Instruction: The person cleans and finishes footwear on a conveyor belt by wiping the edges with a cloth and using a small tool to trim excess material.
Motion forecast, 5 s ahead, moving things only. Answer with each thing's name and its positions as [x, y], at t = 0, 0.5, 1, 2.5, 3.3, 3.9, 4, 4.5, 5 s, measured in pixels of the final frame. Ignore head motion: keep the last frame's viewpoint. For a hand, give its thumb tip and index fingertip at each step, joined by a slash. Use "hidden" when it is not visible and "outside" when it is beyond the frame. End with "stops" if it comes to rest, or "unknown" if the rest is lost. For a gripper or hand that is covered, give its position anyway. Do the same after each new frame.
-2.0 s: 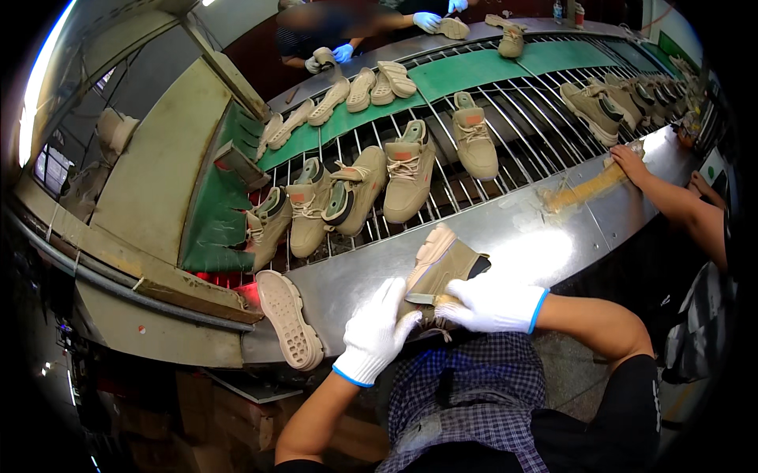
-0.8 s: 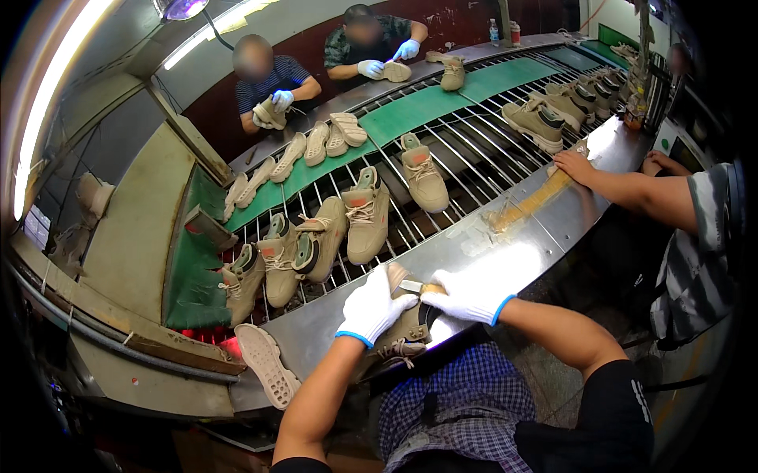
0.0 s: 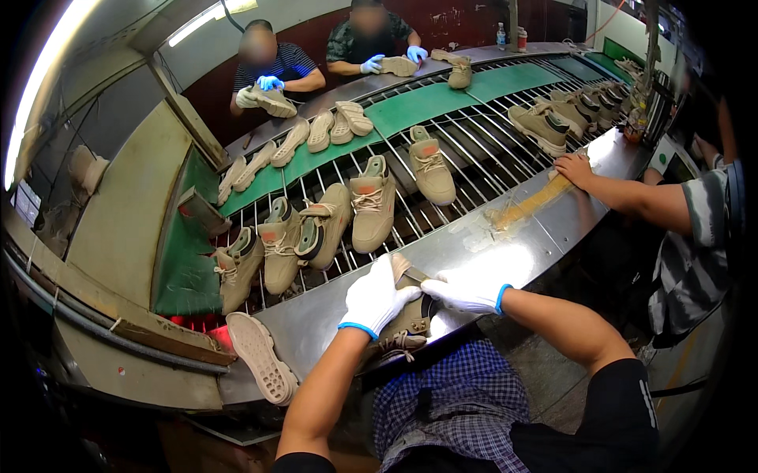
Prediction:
tan lace-up shoe with sole: [405, 315] [411, 314] [388, 339] [399, 340] [392, 365] [479, 151] [477, 150] [491, 149] [491, 149]
wooden-handled knife: [422, 279] [455, 246] [394, 267] [452, 256] stops
left hand: [417, 291]/[384, 260] [419, 299]/[396, 264] [417, 312]/[395, 287] [442, 374]/[441, 355] [409, 405]/[415, 389] [350, 356]/[328, 340] [342, 353]/[321, 340] [334, 349]/[321, 341] [328, 345]/[317, 339]
right hand: [422, 285]/[438, 284] [443, 266]/[442, 259] [400, 294]/[407, 270] [447, 331]/[454, 307] [400, 366]/[406, 344] [498, 158]/[490, 160] [482, 171]/[487, 165] [431, 147]/[453, 130] [462, 140]/[454, 143]

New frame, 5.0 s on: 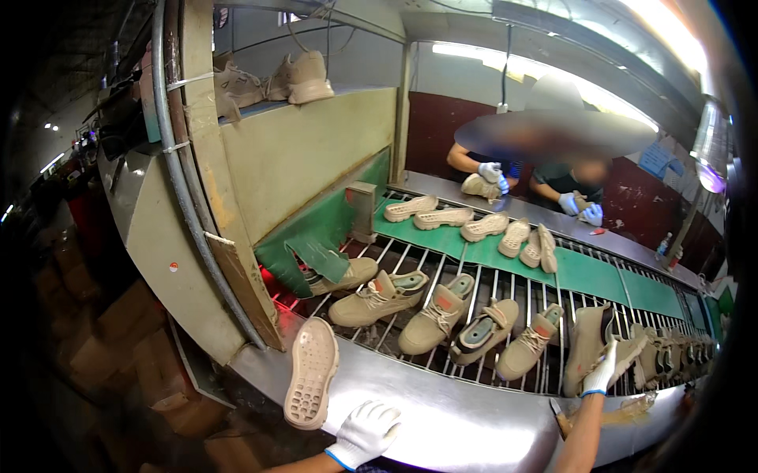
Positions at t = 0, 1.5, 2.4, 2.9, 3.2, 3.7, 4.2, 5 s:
beige rubber sole: [311, 372] outside outside outside [447, 466] [389, 460] [376, 444] [372, 461]
tan lace-up shoe upper: [586, 345] outside outside outside outside outside outside outside
left hand: [400, 421]/[397, 410] [455, 454]/[470, 439] outside outside outside/[450, 458] [377, 454]/[376, 432] [384, 471]/[381, 439] [372, 453]/[370, 430]
right hand: [617, 338]/[609, 334] outside outside outside outside outside [409, 471]/[405, 453] outside/[418, 472]

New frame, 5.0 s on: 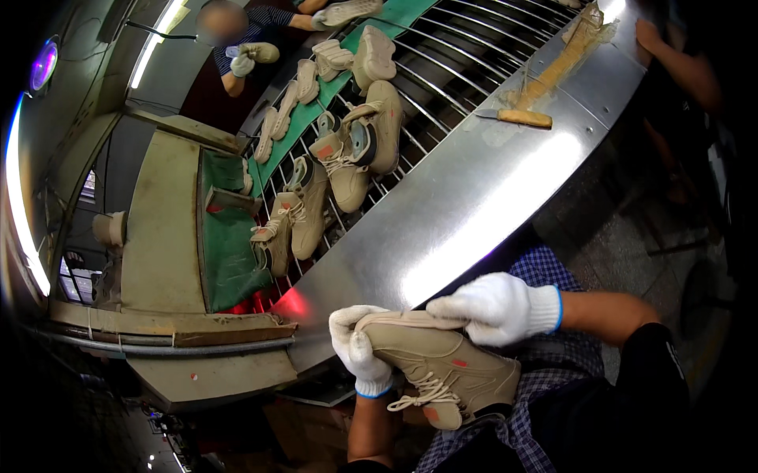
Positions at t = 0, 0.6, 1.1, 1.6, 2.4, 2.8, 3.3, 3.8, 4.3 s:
beige rubber sole: [420, 319] [411, 307] [484, 277] [440, 288] [455, 285] [448, 301] [453, 309] [437, 309] [419, 309]
tan lace-up shoe upper: [448, 372] [432, 363] [513, 330] [479, 355] [484, 351] [482, 355] [478, 356] [437, 376] [447, 361]
left hand: [362, 333]/[363, 311] [358, 318]/[366, 301] [469, 324]/[451, 296] [439, 294]/[408, 280] [449, 310]/[433, 292] [448, 321]/[447, 282] [453, 353]/[445, 321] [398, 296]/[405, 277] [368, 346]/[401, 318]
right hand: [466, 322]/[434, 300] [462, 349]/[424, 318] [515, 228]/[485, 200] [448, 284]/[439, 235] [482, 290]/[459, 251] [480, 307]/[461, 266] [475, 304]/[456, 241] [416, 322]/[381, 242] [416, 383]/[401, 261]

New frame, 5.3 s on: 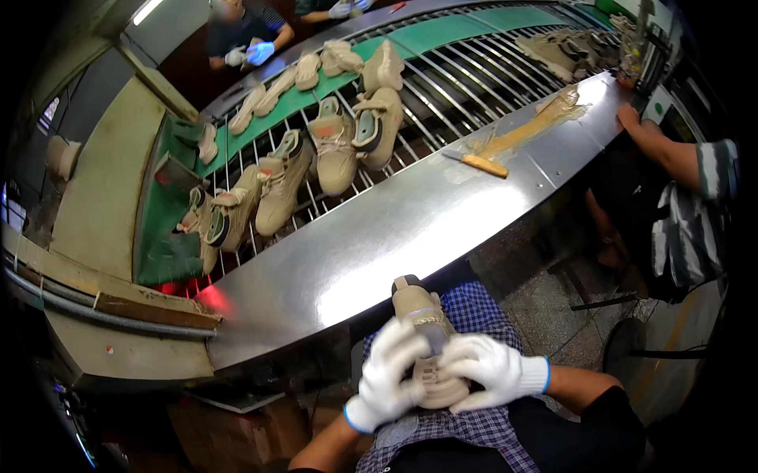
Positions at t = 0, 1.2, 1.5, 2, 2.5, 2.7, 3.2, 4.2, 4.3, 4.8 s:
wooden-handled knife: [477, 163] [477, 163] [477, 163] [477, 163] [477, 163] [477, 163] [477, 163] [405, 255] [383, 240] [361, 280]
beige rubber sole: [438, 384] [447, 345] [453, 343] [376, 196] [364, 187] [348, 179] [283, 214] [341, 242] [333, 241] [330, 241]
tan lace-up shoe upper: [420, 317] [426, 317] [390, 336] [346, 245] [334, 228] [316, 218] [280, 251] [350, 278] stops
left hand: [430, 365]/[423, 334] [419, 371]/[395, 330] [390, 383]/[349, 284] [392, 272]/[317, 240] [359, 241]/[300, 221] [332, 224]/[287, 205] [254, 241]/[234, 237] [321, 283]/[298, 245] [319, 285]/[302, 257] [313, 275]/[313, 262]
right hand: [452, 399]/[439, 355] [446, 364]/[438, 307] [432, 325]/[393, 283] [385, 184]/[368, 177] [320, 171]/[319, 175] [308, 161]/[296, 151] [324, 248]/[314, 215] [418, 262]/[416, 246] [389, 251]/[401, 243] [377, 293]/[392, 275]

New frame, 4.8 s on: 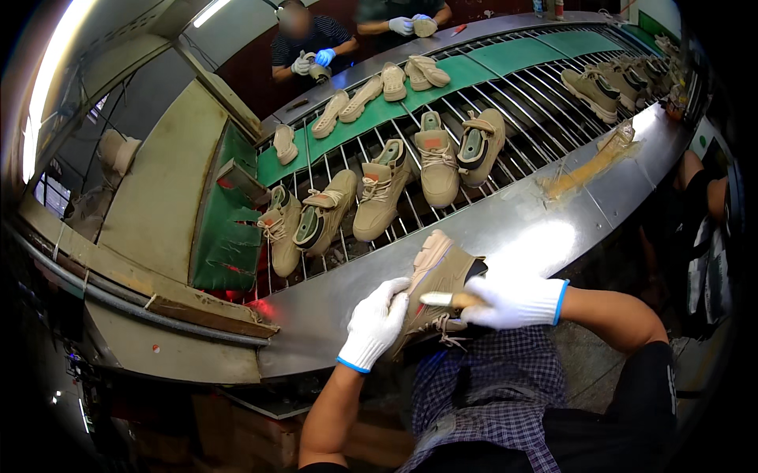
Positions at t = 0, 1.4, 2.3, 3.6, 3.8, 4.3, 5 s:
wooden-handled knife: [451, 300] [473, 265] hidden [465, 277] [470, 274] [463, 275] [493, 264]
beige rubber sole: [424, 260] [434, 253] [435, 258] [428, 262] [431, 260] [429, 262] [442, 278]
tan lace-up shoe upper: [438, 293] [438, 298] [441, 301] [435, 304] [437, 303] [436, 304] [444, 310]
left hand: [405, 293]/[403, 280] [447, 278]/[421, 233] [447, 283]/[420, 236] [441, 288]/[416, 241] [443, 287]/[417, 240] [440, 290]/[418, 243] [444, 321]/[440, 274]
right hand: [470, 315]/[482, 298] [471, 277]/[484, 272] [467, 253]/[479, 255] [466, 279]/[478, 292] [471, 283]/[481, 290] [465, 289]/[479, 284] [491, 277]/[496, 263]

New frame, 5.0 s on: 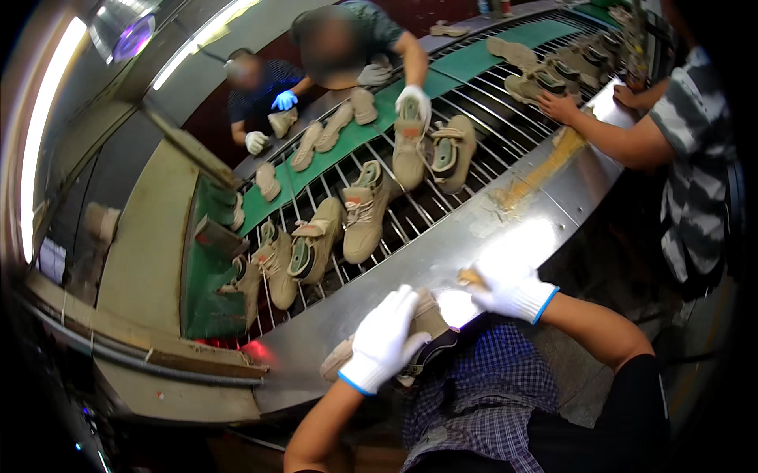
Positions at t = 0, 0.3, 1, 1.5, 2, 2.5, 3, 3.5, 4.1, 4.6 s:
wooden-handled knife: [469, 278] [493, 219] stops
beige rubber sole: [417, 302] [388, 326] [425, 249] [440, 310] [457, 336] [394, 243] [358, 265] [383, 237] [455, 119] [455, 119]
tan lace-up shoe upper: [424, 331] [399, 343] [418, 290] [441, 342] [444, 365] [383, 297] [354, 298] [411, 231] [435, 127] [435, 127]
left hand: [426, 341]/[414, 298] [433, 371]/[436, 352] [401, 339]/[343, 322] [447, 382]/[439, 367] [445, 412]/[453, 401] [337, 331]/[303, 313] [282, 301]/[280, 298] [352, 333]/[323, 300] [320, 326]/[308, 320] [314, 282]/[312, 280]
right hand: [466, 292]/[471, 277] [415, 292]/[411, 290] [402, 283]/[395, 259] [440, 331]/[453, 315] [397, 344]/[419, 340] [324, 292]/[321, 260] [367, 317]/[359, 286] [406, 294]/[394, 274] [444, 125]/[453, 85] [334, 182]/[323, 161]

